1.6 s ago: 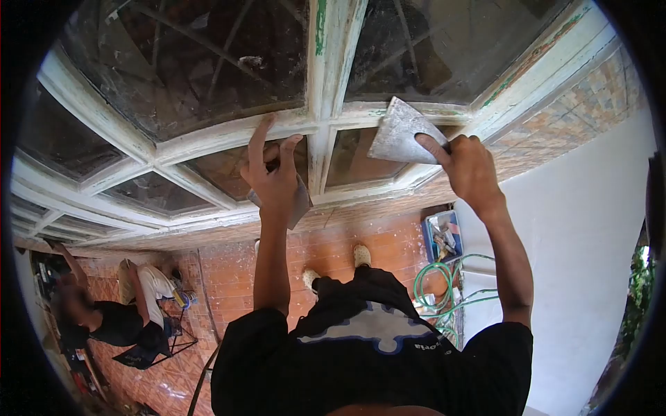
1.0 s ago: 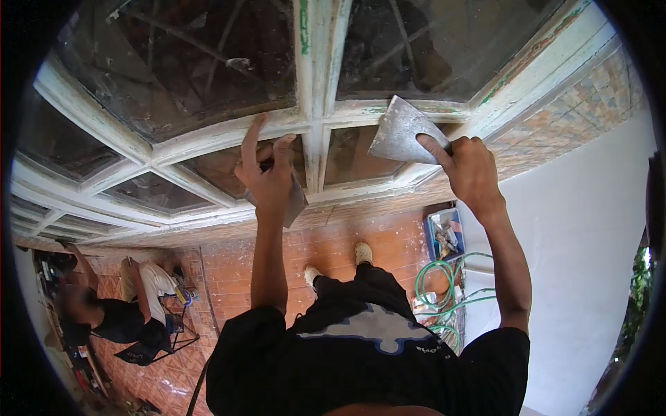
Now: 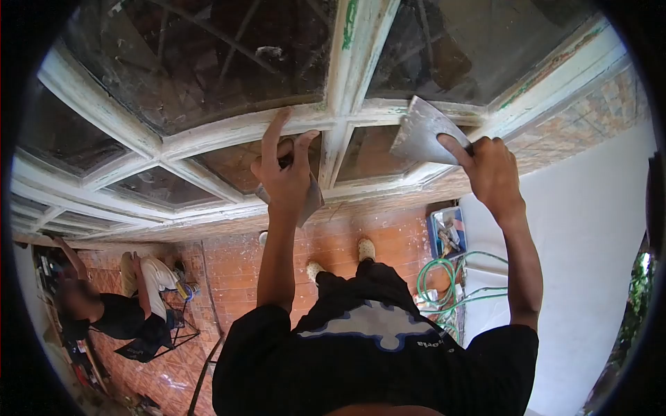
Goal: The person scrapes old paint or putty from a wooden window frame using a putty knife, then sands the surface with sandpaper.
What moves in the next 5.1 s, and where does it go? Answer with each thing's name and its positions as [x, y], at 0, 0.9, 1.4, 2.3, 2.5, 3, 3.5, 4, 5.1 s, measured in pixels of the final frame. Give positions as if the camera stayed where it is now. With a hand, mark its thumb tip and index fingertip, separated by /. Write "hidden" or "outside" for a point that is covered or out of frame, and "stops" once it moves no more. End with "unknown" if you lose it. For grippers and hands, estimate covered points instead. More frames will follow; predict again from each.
metal putty knife with wooden handle: [435, 138] [438, 136] [408, 139] [271, 255] [255, 263] [276, 252] [290, 274] [319, 254] [312, 259]
reddish-brown sandpaper with white backing: [307, 200] [308, 202] [310, 207] [305, 328] [309, 319] [351, 278] [328, 278] [348, 269] [359, 234]
left hand: [306, 133]/[283, 109] [307, 131]/[282, 110] [309, 132]/[285, 109] [281, 261]/[292, 278] [260, 262]/[278, 278] [283, 258]/[296, 255] [301, 285]/[302, 272] [337, 264]/[325, 252] [318, 267]/[321, 262]
right hand: [443, 143]/[476, 163] [440, 142]/[471, 163] [422, 153]/[451, 167] [304, 282]/[305, 263] [302, 318]/[298, 287] [363, 259]/[362, 243] [340, 261]/[334, 252] [364, 295]/[348, 269] [383, 256]/[363, 230]

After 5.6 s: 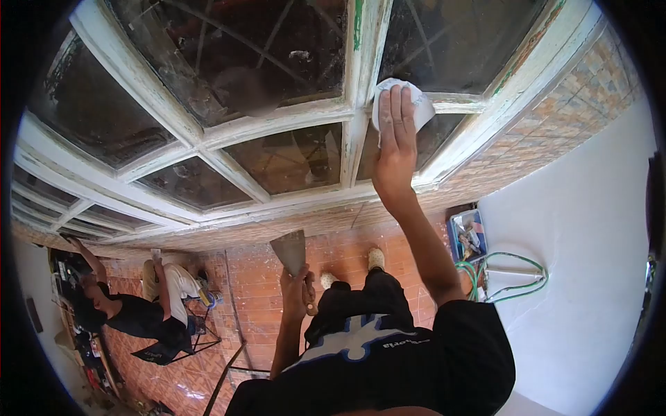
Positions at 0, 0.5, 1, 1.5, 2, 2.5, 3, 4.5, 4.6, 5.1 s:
metal putty knife with wooden handle: [295, 260] [297, 248] [316, 245] [317, 248] [314, 250] [316, 248] [314, 250] [361, 268] [359, 272] [335, 265]
reddish-brown sandpaper with white backing: [402, 106] [404, 113] [405, 112] [428, 105] [447, 104] [457, 107] [441, 106] [452, 107] [423, 107] [461, 107]
left hand: [308, 266]/[305, 266] [307, 255]/[305, 255] [326, 251]/[322, 251] [328, 256]/[323, 255] [326, 256]/[321, 257] [328, 255]/[322, 255] [324, 255]/[320, 257] [373, 270]/[368, 272] [371, 274]/[366, 276] [346, 270]/[341, 273]
right hand: [412, 126]/[417, 92] [432, 132]/[425, 90] [427, 134]/[417, 91] [416, 135]/[406, 93] [425, 131]/[420, 90] [432, 128]/[432, 88] [443, 132]/[433, 89] [445, 131]/[445, 94] [427, 135]/[429, 97] [441, 129]/[440, 93]

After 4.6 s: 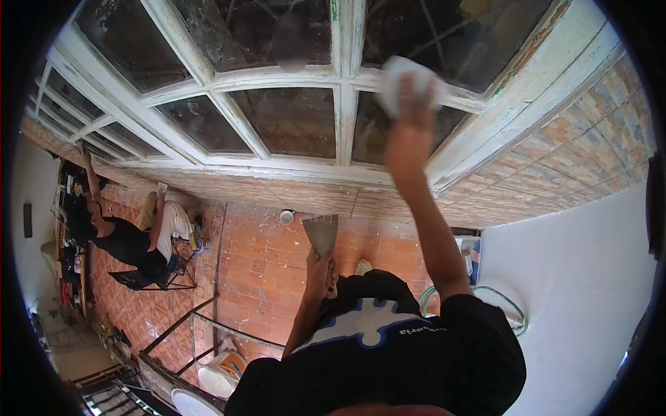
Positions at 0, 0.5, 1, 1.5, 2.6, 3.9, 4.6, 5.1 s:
metal putty knife with wooden handle: [323, 243] [302, 229] [304, 222] [304, 220] [272, 239] [276, 251] [276, 250] [279, 245]
reddish-brown sandpaper with white backing: [409, 88] [450, 96] [417, 98] [424, 111] [399, 86] [407, 86] [416, 80] [416, 82]
left hand: [333, 249]/[329, 250] [310, 237]/[306, 240] [311, 231]/[307, 233] [312, 228]/[308, 231] [280, 245]/[278, 249] [285, 255]/[281, 259] [284, 255]/[281, 258] [286, 251]/[284, 253]
right hand: [411, 119]/[413, 77] [427, 116]/[428, 78] [427, 123]/[425, 84] [417, 136]/[420, 98] [368, 97]/[391, 75] [383, 106]/[389, 73] [382, 100]/[398, 67] [408, 109]/[397, 67]

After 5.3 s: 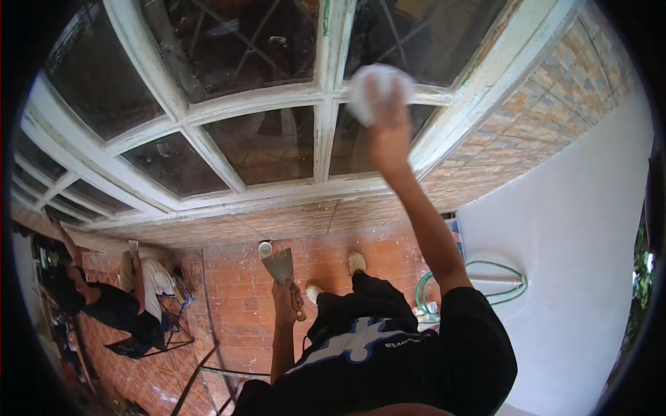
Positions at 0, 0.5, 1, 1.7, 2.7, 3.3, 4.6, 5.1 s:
metal putty knife with wooden handle: [282, 274] [301, 258] [303, 261] [297, 264] [303, 256] [291, 267] [311, 259] [313, 257]
reddish-brown sandpaper with white backing: [380, 94] [381, 99] [378, 114] [373, 128] [466, 125] [392, 88] [417, 87] [418, 85]
left hand: [291, 276]/[289, 279] [308, 264]/[305, 268] [312, 267]/[309, 269] [307, 270]/[303, 272] [312, 262]/[309, 265] [300, 272]/[297, 276] [319, 265]/[317, 264] [320, 263]/[318, 262]
right hand: [376, 115]/[380, 81] [393, 121]/[394, 85] [378, 135]/[374, 105] [376, 131]/[387, 94] [460, 125]/[474, 113] [388, 112]/[386, 81] [400, 109]/[396, 77] [396, 105]/[393, 76]

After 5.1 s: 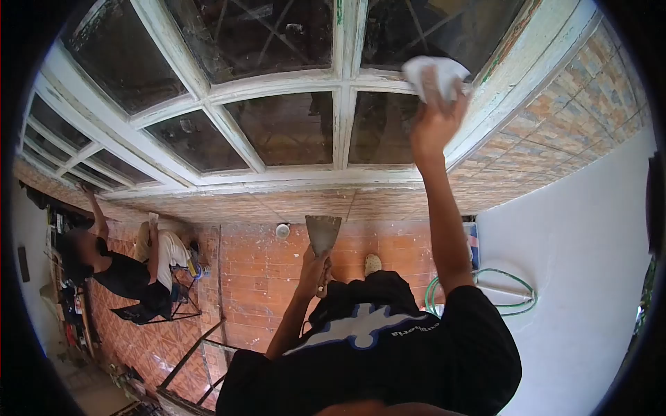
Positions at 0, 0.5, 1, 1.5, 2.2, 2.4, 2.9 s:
metal putty knife with wooden handle: [323, 241] [320, 242] [314, 237] [358, 193] [453, 161] [459, 156] [485, 125]
reddish-brown sandpaper with white backing: [436, 78] [445, 79] [370, 237] [380, 222] [474, 197] [421, 204] [411, 200]
left hand: [329, 249]/[326, 247] [330, 248]/[327, 247] [317, 240]/[329, 246] [382, 226]/[383, 226] [478, 202]/[467, 182] [420, 213]/[412, 198] [418, 198]/[417, 184]
right hand: [414, 97]/[410, 67] [424, 104]/[427, 72] [378, 230]/[378, 230] [405, 231]/[390, 229] [468, 197]/[465, 190] [476, 182]/[477, 173] [509, 137]/[512, 135]

